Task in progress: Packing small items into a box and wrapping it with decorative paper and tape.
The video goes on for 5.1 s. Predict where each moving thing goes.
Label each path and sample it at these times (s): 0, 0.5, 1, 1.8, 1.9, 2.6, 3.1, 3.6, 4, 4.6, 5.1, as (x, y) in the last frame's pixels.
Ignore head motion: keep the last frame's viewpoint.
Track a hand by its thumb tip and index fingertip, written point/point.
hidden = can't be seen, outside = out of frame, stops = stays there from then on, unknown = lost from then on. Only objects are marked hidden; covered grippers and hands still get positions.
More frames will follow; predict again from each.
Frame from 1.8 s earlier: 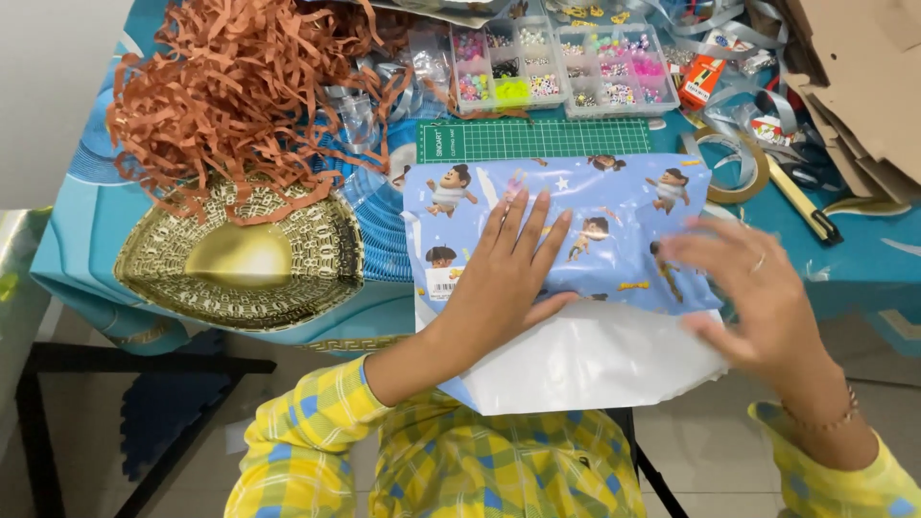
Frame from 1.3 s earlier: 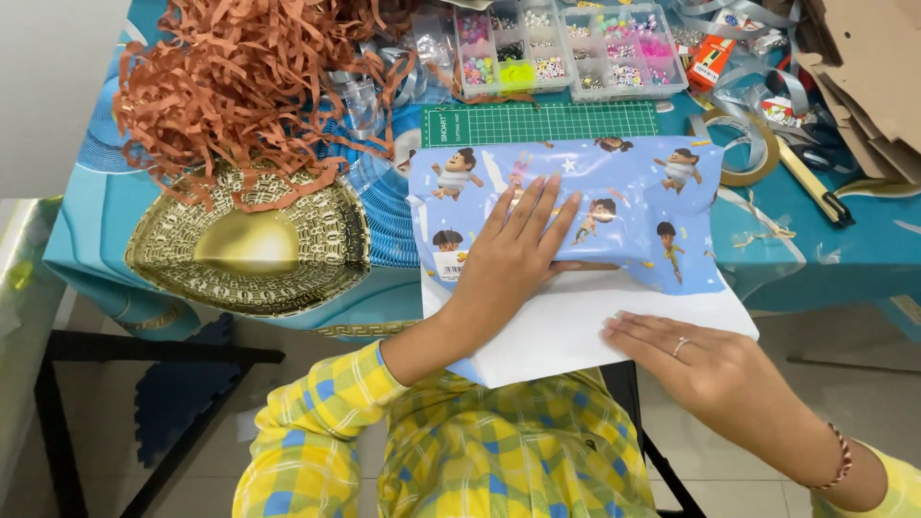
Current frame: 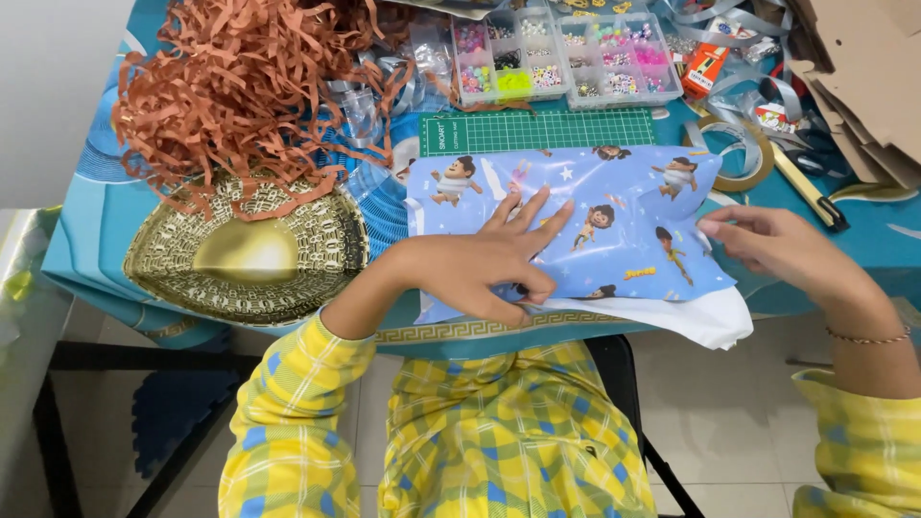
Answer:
blue cartoon wrapping paper: (573, 237) (573, 238) (567, 233) (572, 242) (571, 241) (569, 238) (565, 226) (569, 221) stops
left hand: (524, 315)/(508, 303) (523, 314)/(508, 308) (528, 306)/(504, 302) (525, 339)/(511, 327) (527, 337)/(514, 327) (537, 313)/(526, 311) (538, 254)/(570, 217) (540, 246)/(538, 247) (540, 234)/(513, 237) (461, 255)/(443, 240) (419, 234)/(392, 206)
right hand: (704, 217)/(701, 236) (710, 213)/(738, 237) (812, 290)/(765, 264) (660, 288)/(680, 246) (651, 282)/(676, 249) (579, 272)/(622, 265) (823, 277)/(673, 264) (760, 300)/(737, 303) (771, 231)/(766, 279) (743, 200)/(744, 255) (744, 206)/(741, 259)

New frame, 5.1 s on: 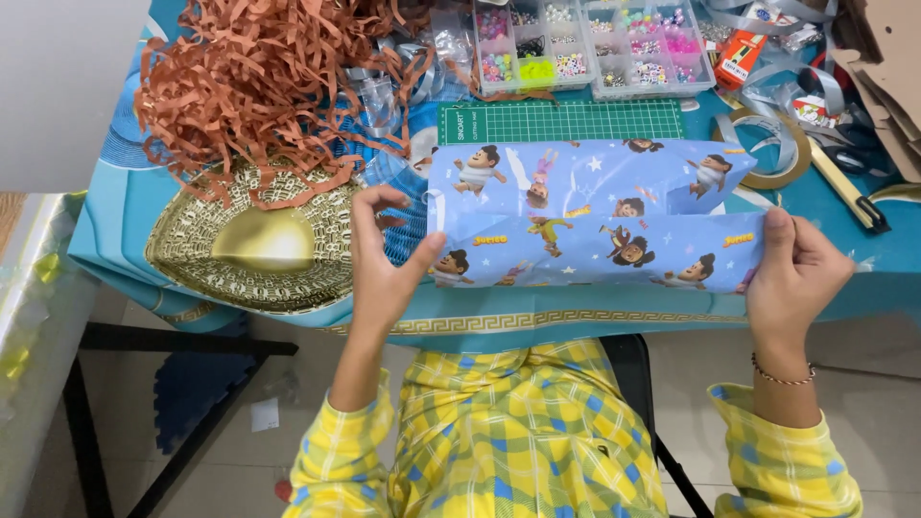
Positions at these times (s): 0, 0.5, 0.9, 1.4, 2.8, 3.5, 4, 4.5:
blue cartoon wrapping paper: (594, 216) (594, 216) (594, 216) (587, 216) (590, 213) (598, 211) (593, 223) (556, 231)
left hand: (437, 231)/(410, 201) (444, 237)/(421, 212) (453, 271)/(444, 240) (443, 255)/(430, 250) (547, 243)/(508, 182) (571, 230)/(553, 201) (555, 248)/(555, 220) (494, 262)/(484, 283)
right hand: (777, 209)/(771, 264) (776, 207)/(764, 259) (779, 210)/(771, 266) (771, 210)/(732, 209) (756, 199)/(746, 231) (813, 182)/(806, 175) (689, 202)/(641, 184) (584, 272)/(544, 190)

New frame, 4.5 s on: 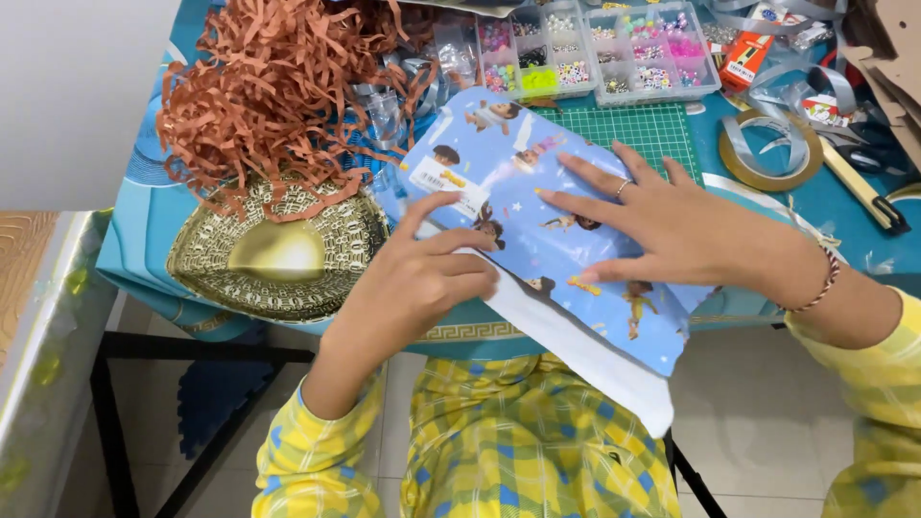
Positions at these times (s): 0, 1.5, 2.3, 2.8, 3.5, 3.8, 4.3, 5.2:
blue cartoon wrapping paper: (554, 237) (571, 219) (582, 226) (583, 224) (588, 225) (613, 214) (614, 207) (565, 221)
brown cardboard box: hidden (521, 204) (553, 196) (546, 206) (538, 208) (576, 190) (543, 211) (543, 211)
left hand: (492, 269)/(483, 290) (372, 273)/(348, 247) (367, 274)/(341, 246) (374, 268)/(346, 236) (394, 251)/(364, 214) (544, 193)/(534, 128) (403, 230)/(399, 207) (541, 299)/(478, 205)
right hand: (584, 277)/(543, 197) (876, 219)/(857, 156) (600, 258)/(558, 219) (598, 266)/(556, 228) (589, 267)/(548, 229) (598, 271)/(562, 242) outside/(915, 227) (799, 258)/(869, 290)

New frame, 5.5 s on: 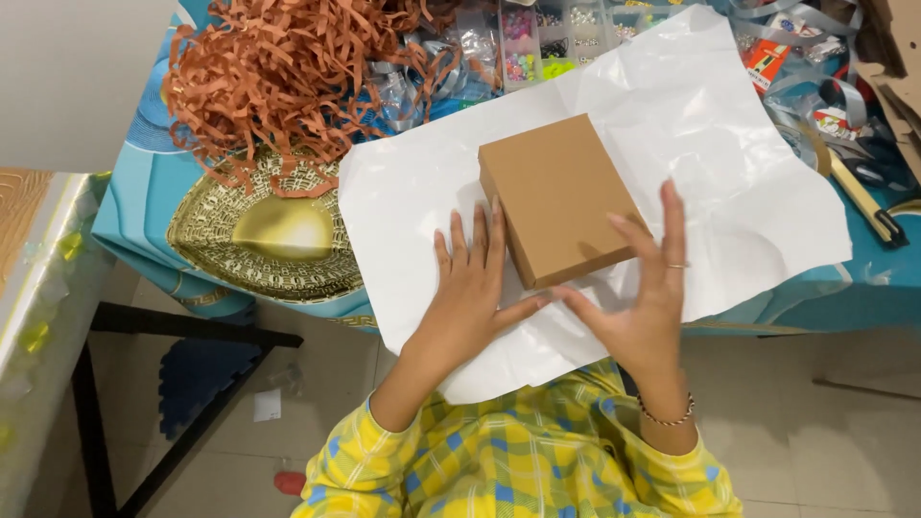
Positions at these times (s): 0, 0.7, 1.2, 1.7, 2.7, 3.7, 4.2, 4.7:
blue cartoon wrapping paper: (583, 213) (582, 217) (582, 215) (585, 214) (545, 225) (538, 228) (554, 227) (549, 222)
brown cardboard box: (560, 200) (569, 197) (572, 197) (581, 194) (580, 191) (529, 236) (532, 249) (531, 257)
left hand: (550, 299)/(498, 207) (538, 303)/(513, 222) (533, 313)/(521, 230) (529, 190)/(521, 120) (621, 226)/(602, 158) (526, 166)/(511, 107) (541, 176)/(474, 111) (528, 178)/(468, 119)
right hand: (561, 288)/(616, 225) (577, 274)/(591, 219) (598, 271)/(599, 223) (778, 155)/(795, 121) (679, 117)/(719, 133) (543, 206)/(552, 227) (584, 202)/(574, 250) (647, 255)/(656, 283)

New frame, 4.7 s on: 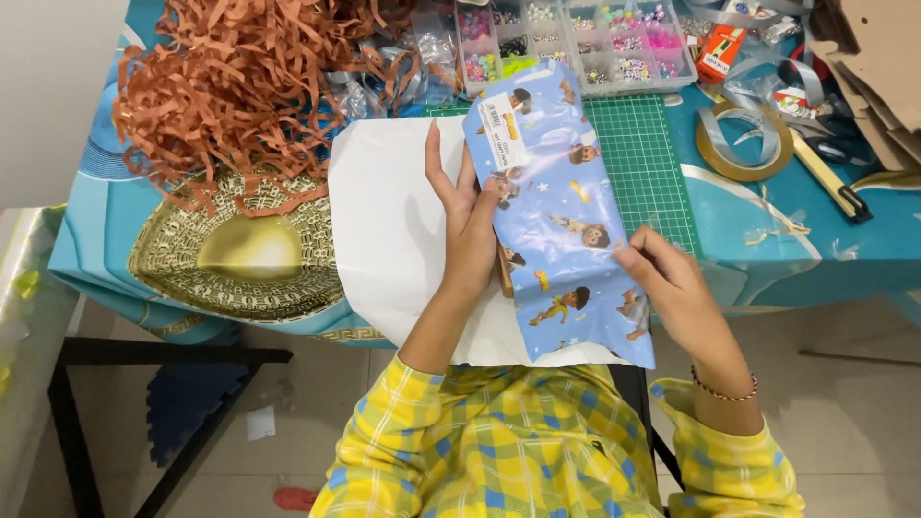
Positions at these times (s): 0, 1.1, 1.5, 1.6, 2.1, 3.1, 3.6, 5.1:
left hand: (498, 184)/(431, 127) (463, 231)/(473, 178) (522, 235)/(483, 176) (524, 243)/(475, 186) (516, 238)/(473, 187) (518, 235)/(478, 185) (519, 236)/(477, 185) (467, 219)/(480, 175)
right hand: (622, 251)/(634, 278) (565, 271)/(547, 227) (558, 274)/(544, 225) (614, 264)/(583, 216) (632, 272)/(636, 296) (598, 24)/(570, 50) (552, 41)/(540, 70) (517, 238)/(507, 166)

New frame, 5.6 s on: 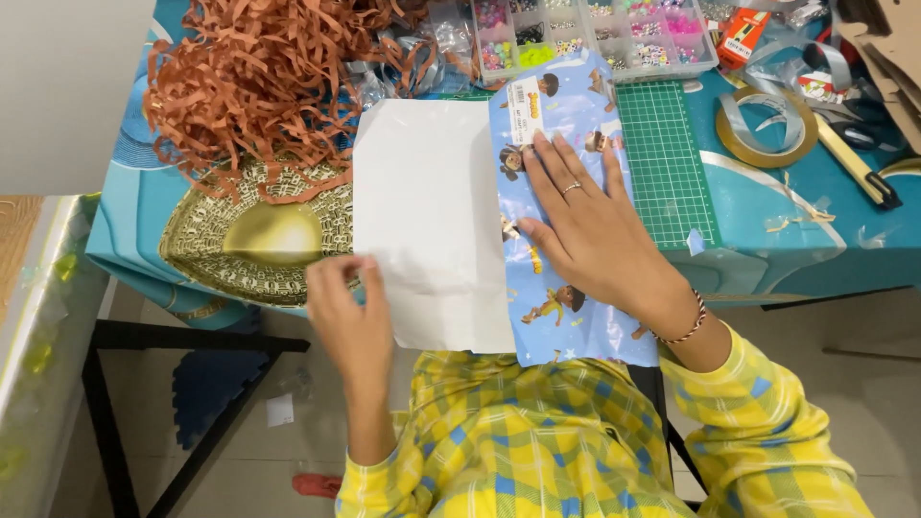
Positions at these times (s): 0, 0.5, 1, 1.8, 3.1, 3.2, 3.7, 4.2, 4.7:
blue cartoon wrapping paper: (525, 220) (516, 223) (520, 222) (560, 215) (530, 216) (529, 216) (546, 216) (556, 216) (561, 210)
left hand: (373, 263)/(372, 268) (357, 262)/(380, 266) (392, 230)/(361, 277) (538, 197)/(492, 240) (417, 194)/(427, 181) (411, 197)/(419, 183) (456, 157)/(452, 123) (492, 154)/(474, 104) (576, 210)/(524, 137)
right hand: (521, 225)/(524, 152) (514, 233)/(492, 179) (512, 231)/(490, 181) (519, 231)/(518, 154) (511, 231)/(509, 155) (510, 231)/(507, 155) (511, 233)/(508, 158) (510, 232)/(506, 158) (524, 234)/(513, 161)

